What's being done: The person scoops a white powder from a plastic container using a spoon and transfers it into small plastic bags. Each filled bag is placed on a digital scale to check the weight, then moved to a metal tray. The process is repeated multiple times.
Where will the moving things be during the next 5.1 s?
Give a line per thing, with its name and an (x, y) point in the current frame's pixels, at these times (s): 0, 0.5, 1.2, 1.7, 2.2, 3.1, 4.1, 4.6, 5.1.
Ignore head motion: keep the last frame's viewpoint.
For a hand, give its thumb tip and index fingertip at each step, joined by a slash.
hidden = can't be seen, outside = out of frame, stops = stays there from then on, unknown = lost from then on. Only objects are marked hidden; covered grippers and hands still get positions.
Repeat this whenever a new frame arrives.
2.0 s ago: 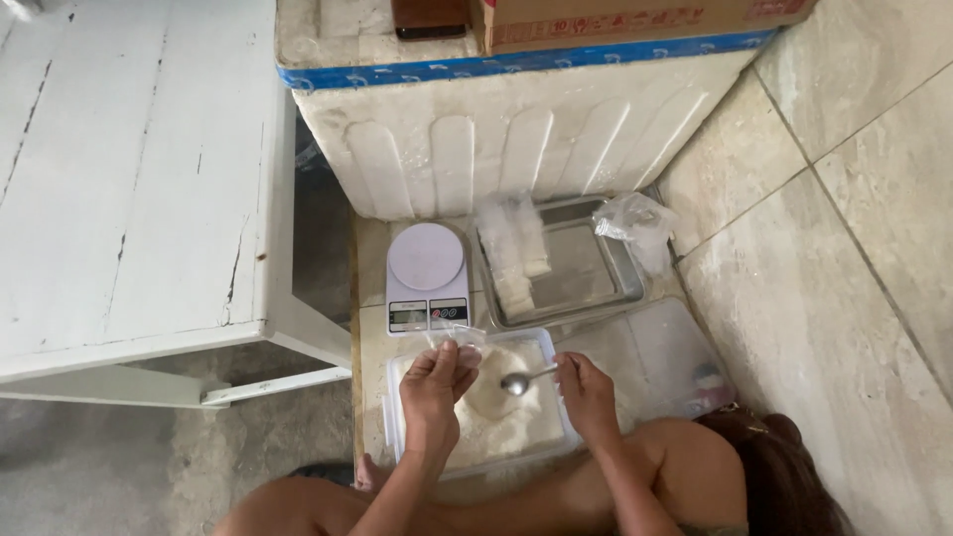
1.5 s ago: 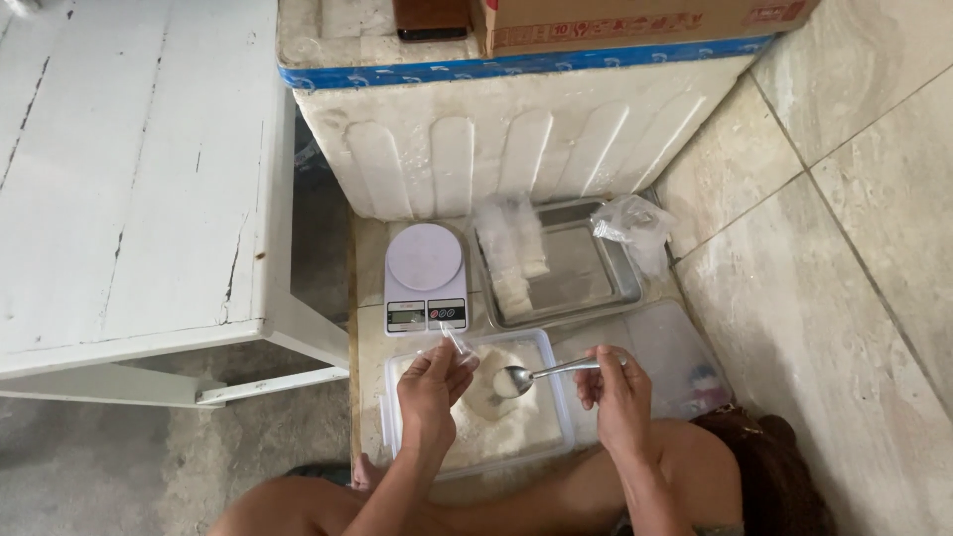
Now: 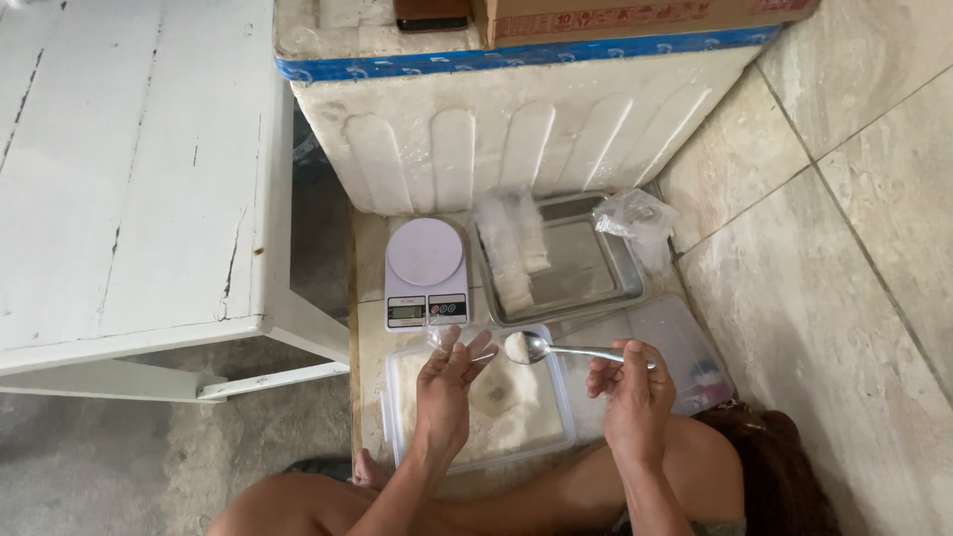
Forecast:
metal spoon: (572, 350) (558, 352) (545, 362) (565, 358) (513, 383) (522, 378) stops
small clear plastic bag: (456, 342) (472, 346) (483, 357) (472, 355) (492, 362) (426, 264) (423, 265) (423, 265) (440, 263)
left hand: (460, 345)/(462, 325) (474, 348)/(489, 362) (462, 358)/(473, 363) (457, 354)/(475, 344) (482, 362)/(499, 364) (512, 396)/(531, 391) (517, 401)/(521, 419) (524, 409)/(521, 403) (530, 407)/(524, 399)
right hand: (634, 343)/(613, 349) (619, 343)/(596, 349) (592, 373)/(578, 362) (619, 343)/(605, 352) (508, 355)/(518, 384) (441, 279)/(441, 278) (511, 370)/(524, 395) (494, 316)/(472, 316) (487, 287)/(452, 262)

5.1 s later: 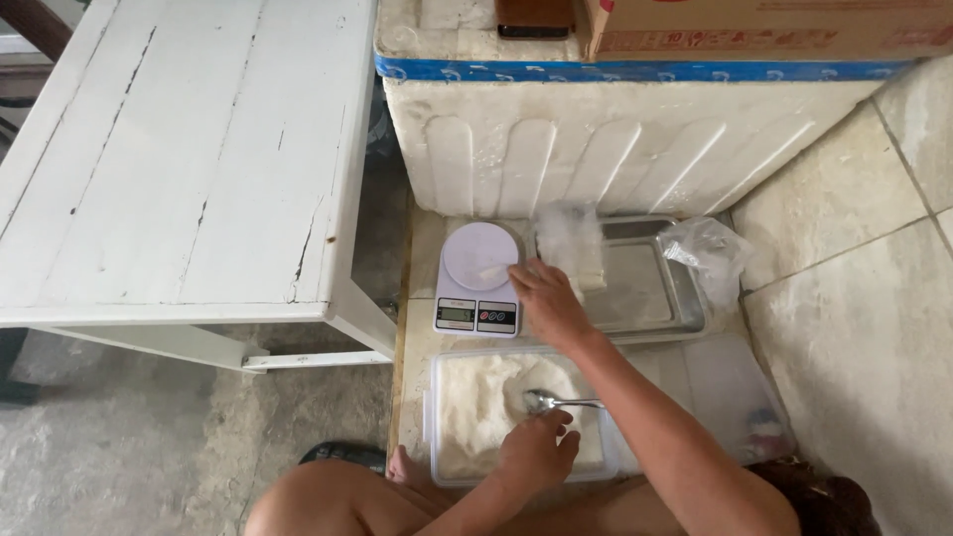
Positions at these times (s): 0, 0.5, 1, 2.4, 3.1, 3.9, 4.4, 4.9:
metal spoon: (569, 402) (569, 402) (569, 402) hidden (574, 402) (613, 385) (636, 367) (629, 372)
small clear plastic bag: (496, 272) (597, 285) stops
small clear plastic bag: hidden hidden hidden (593, 407) (507, 336) (517, 347) (536, 353) (539, 362)
left hand: (573, 432)/(566, 423) (582, 445)/(576, 433) (581, 449)/(574, 437) (575, 413)/(578, 418) (499, 348)/(503, 341) (509, 349)/(513, 361) (520, 358)/(522, 371) (530, 362)/(535, 368)
right hand: (541, 302)/(508, 273) (631, 299)/(618, 303) (618, 265)/(598, 251) (610, 396)/(609, 368) (611, 402)/(606, 406) (674, 376)/(652, 380) (698, 367)/(672, 368) (687, 368)/(665, 369)

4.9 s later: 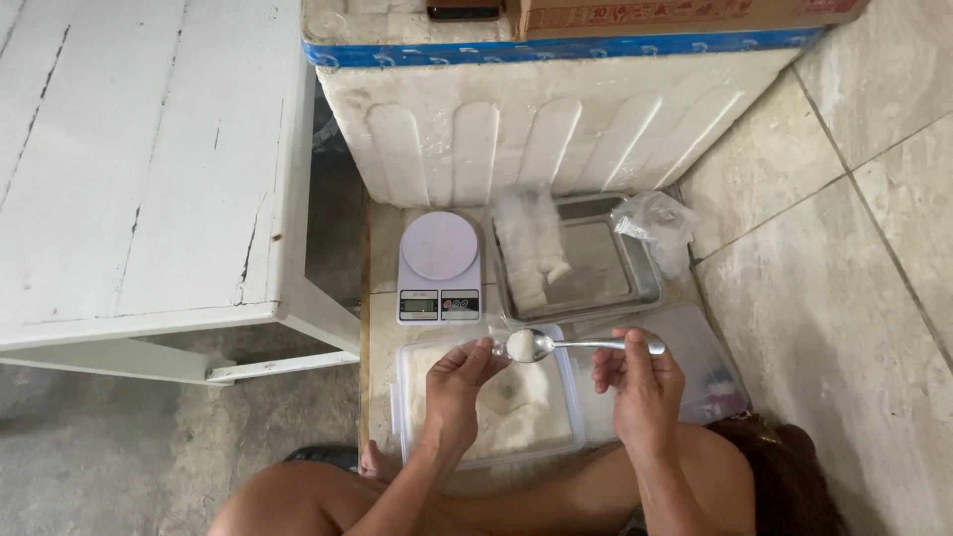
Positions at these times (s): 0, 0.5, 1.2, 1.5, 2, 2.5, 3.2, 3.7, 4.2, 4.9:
metal spoon: (584, 344) (570, 351) (564, 371) (538, 376) (519, 384) stops
small clear plastic bag: (493, 341) (505, 355) (489, 352) (501, 356) (473, 290) (435, 265) (433, 264) (433, 264) (433, 264) (532, 373)
left hand: (487, 342)/(493, 348) (476, 349)/(498, 339) (470, 343)/(488, 349) (484, 347)/(497, 347) (539, 399)/(531, 386) (538, 425)/(531, 392) (540, 414)/(533, 393) (534, 411)/(520, 392) (523, 395)/(512, 382) (534, 385)/(532, 379)
right hand: (634, 334)/(615, 337) (613, 348)/(597, 348) (594, 357)/(580, 358) (552, 350)/(545, 353) (480, 282)/(475, 294) (457, 273)/(456, 285) (537, 380)/(553, 409) (506, 320)/(511, 308) (484, 290)/(475, 283) (551, 353)/(541, 338)

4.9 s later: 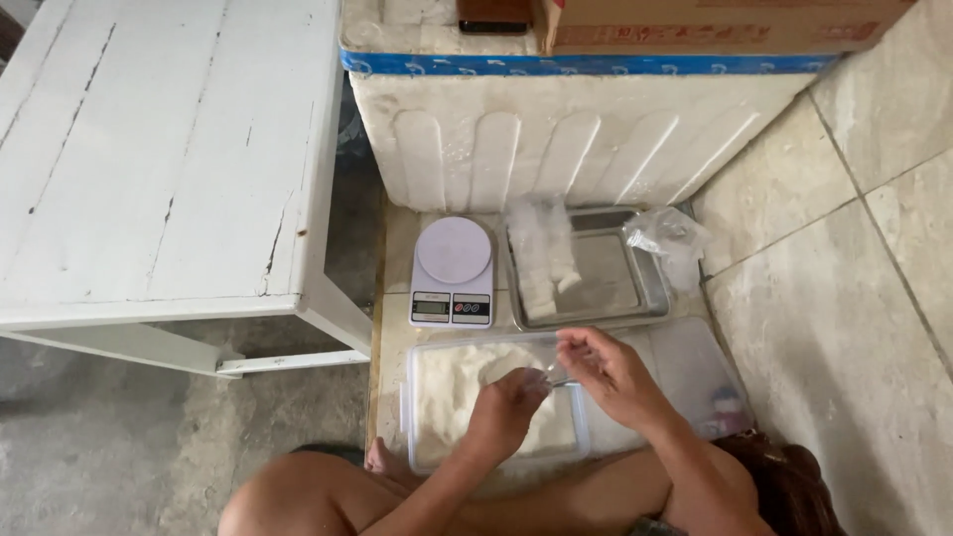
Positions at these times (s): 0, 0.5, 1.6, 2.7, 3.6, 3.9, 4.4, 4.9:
small clear plastic bag: (542, 375) (542, 405) (535, 408) (544, 406) (481, 283) (448, 265) stops
left hand: (545, 387)/(542, 382) (538, 399)/(537, 418) (543, 407)/(552, 414) (549, 421)/(529, 436) (544, 408)/(532, 385) (543, 406)/(532, 388) (548, 413)/(543, 399) (551, 416)/(545, 407)
right hand: (563, 355)/(554, 341) (544, 395)/(541, 404) (540, 397)/(543, 410) (546, 391)/(546, 403) (489, 270)/(485, 277) (487, 268)/(475, 275) (557, 395)/(567, 408) (547, 390)/(559, 415)

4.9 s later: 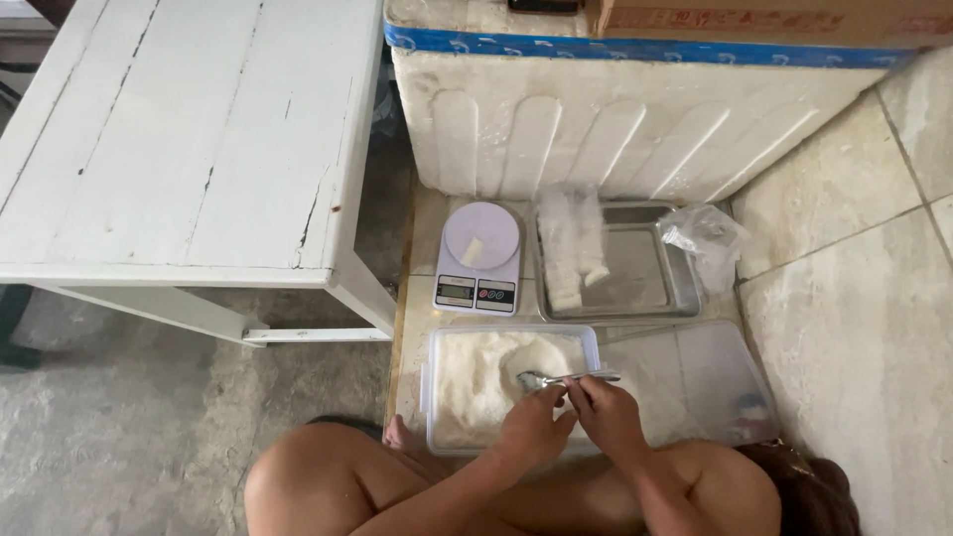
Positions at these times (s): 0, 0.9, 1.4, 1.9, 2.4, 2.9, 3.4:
small clear plastic bag: (474, 252) (474, 252) (474, 252) (504, 277) (577, 376) (600, 284) (587, 276)
left hand: (570, 411)/(565, 401) (567, 406)/(563, 383) (549, 382)/(543, 365) (515, 353)/(503, 316) (575, 380)/(572, 383) (564, 393)/(563, 370) (568, 400)/(565, 374)
right hand: (569, 385)/(578, 410) (508, 265)/(514, 267) (512, 259)/(516, 261) (520, 290)/(523, 292) (574, 393)/(565, 371) (607, 284)/(607, 281) (582, 267)/(593, 280)

